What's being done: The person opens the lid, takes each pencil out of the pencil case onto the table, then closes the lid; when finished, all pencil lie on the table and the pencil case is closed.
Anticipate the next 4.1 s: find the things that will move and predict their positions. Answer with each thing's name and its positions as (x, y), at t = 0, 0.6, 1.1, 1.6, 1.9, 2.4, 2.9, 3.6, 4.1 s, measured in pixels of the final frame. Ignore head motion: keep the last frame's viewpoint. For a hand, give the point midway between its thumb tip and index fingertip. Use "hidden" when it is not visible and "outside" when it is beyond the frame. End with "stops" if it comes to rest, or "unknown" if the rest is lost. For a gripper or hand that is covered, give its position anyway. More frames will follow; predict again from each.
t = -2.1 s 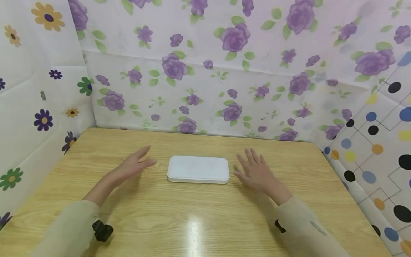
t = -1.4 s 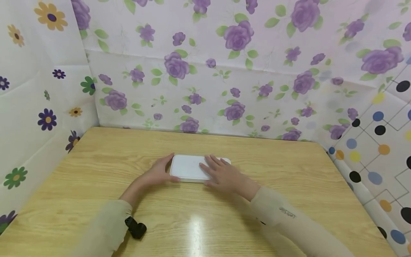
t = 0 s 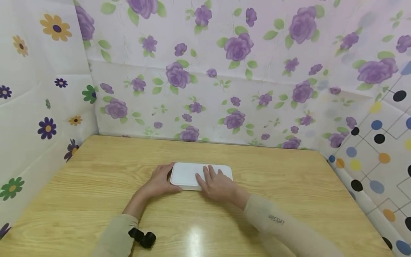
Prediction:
white hinged pencil case: (200, 176) (200, 176) (202, 175) (203, 169) (203, 167) stops
right hand: (198, 180) (209, 174) (220, 160) (227, 148) (228, 145) (228, 145) (226, 149) (226, 145) (228, 144)

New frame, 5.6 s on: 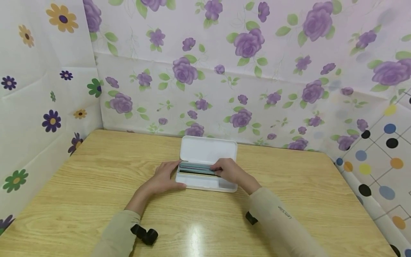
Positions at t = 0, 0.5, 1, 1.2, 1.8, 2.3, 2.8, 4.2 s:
teal pencil: hidden hidden (205, 166) (205, 167) (207, 153) (222, 146) (241, 150) (245, 167)
right hand: (210, 170) (210, 170) (210, 170) (210, 169) (212, 159) (222, 152) (238, 153) (242, 166)

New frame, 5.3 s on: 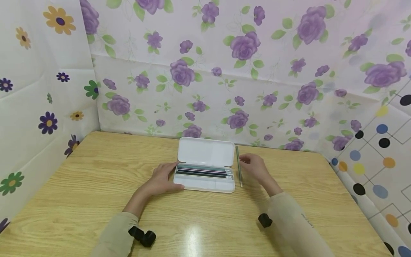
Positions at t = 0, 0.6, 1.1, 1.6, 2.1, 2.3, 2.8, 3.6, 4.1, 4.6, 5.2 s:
dark striped pencil: hidden hidden hidden (206, 170) (207, 170) (210, 167) (225, 151) (251, 151) (252, 162) (250, 164) (249, 165)
right hand: (236, 159) (211, 170) (208, 172) (208, 173) (208, 172) (209, 170) (218, 159) (243, 154) (244, 163) (242, 166) (241, 166)

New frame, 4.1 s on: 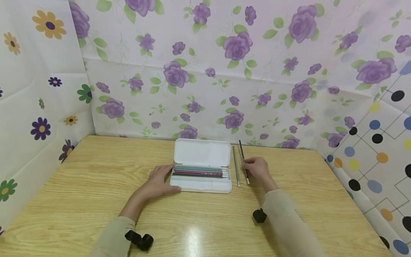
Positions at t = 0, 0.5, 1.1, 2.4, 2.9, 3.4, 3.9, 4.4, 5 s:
black pencil: hidden hidden hidden hidden (199, 176) (199, 176) (202, 165) (212, 152) (236, 144)
right hand: (240, 163) (239, 165) (238, 166) (209, 170) (205, 173) (205, 175) (207, 168) (213, 157) (234, 149)

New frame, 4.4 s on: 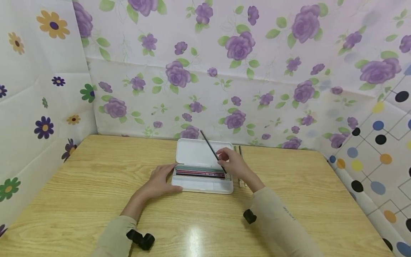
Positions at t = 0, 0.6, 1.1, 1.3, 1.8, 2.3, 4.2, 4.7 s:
black pencil: (214, 152) (238, 144) (250, 154) (250, 160) (248, 165) stops
right hand: (215, 157) (236, 149) (247, 155) (247, 161) (245, 166) (244, 166) (211, 176) (211, 177)

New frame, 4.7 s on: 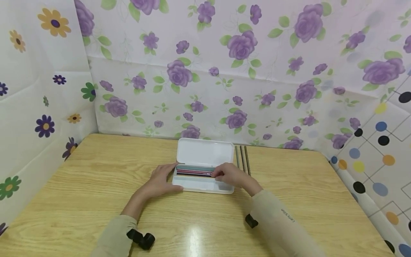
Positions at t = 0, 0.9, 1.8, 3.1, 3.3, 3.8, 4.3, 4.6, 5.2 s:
yellow pencil: (202, 177) (207, 161) (243, 147) (256, 168) (255, 167) (253, 164) stops
right hand: (212, 177) (215, 167) (242, 155) (251, 170) (251, 170) (250, 162) (224, 166) (214, 172) (210, 175)

